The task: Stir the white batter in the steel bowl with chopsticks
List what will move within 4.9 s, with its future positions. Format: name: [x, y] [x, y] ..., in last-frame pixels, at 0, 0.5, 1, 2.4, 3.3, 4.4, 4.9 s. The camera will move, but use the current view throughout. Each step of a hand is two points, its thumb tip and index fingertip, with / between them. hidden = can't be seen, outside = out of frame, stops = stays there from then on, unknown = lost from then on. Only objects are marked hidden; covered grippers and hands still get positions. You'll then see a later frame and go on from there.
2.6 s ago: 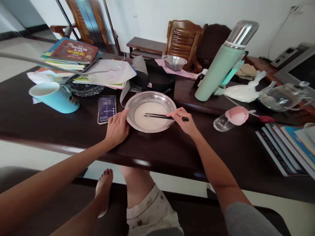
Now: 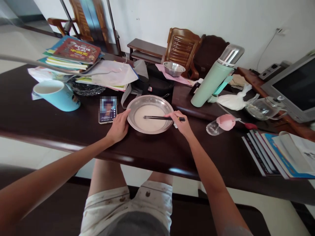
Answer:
pair of black chopsticks: [164, 118] [165, 117] [168, 117] [171, 124] [169, 124] [166, 121] [171, 122]
left hand: [126, 125]/[130, 110] [128, 108]/[129, 102] [131, 104]/[135, 99] [130, 102]/[133, 108] stops
right hand: [171, 112]/[166, 118] [173, 110]/[169, 115] [176, 111]/[172, 117] [182, 115]/[174, 121] [178, 117]/[171, 124] [174, 117]/[169, 121] [179, 116]/[173, 121]

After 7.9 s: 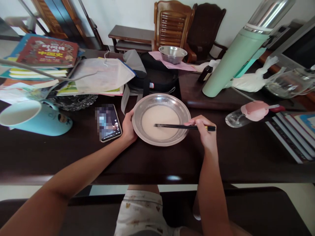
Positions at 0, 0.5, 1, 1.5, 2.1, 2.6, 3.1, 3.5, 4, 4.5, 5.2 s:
pair of black chopsticks: [185, 127] [189, 124] [192, 128] [186, 130] [192, 125] [191, 130] [185, 127] [184, 126] [190, 125] [191, 129] [192, 125]
right hand: [197, 118]/[190, 123] [200, 116]/[192, 121] [205, 116]/[194, 122] [200, 118]/[191, 124] [202, 116]/[193, 122] [204, 116]/[194, 123] [197, 118]/[189, 124] [196, 119]/[188, 124] [199, 117]/[191, 122] [204, 116]/[194, 122] [202, 116]/[193, 121]

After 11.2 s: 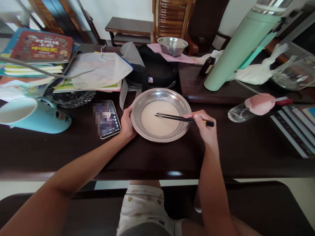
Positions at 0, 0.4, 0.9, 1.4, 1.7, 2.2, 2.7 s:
right hand: [194, 113]/[187, 119] [195, 113]/[187, 118] [199, 111]/[189, 117] [196, 113]/[187, 118] [198, 112]/[188, 117] [199, 111]/[189, 118] [201, 111]/[190, 117]

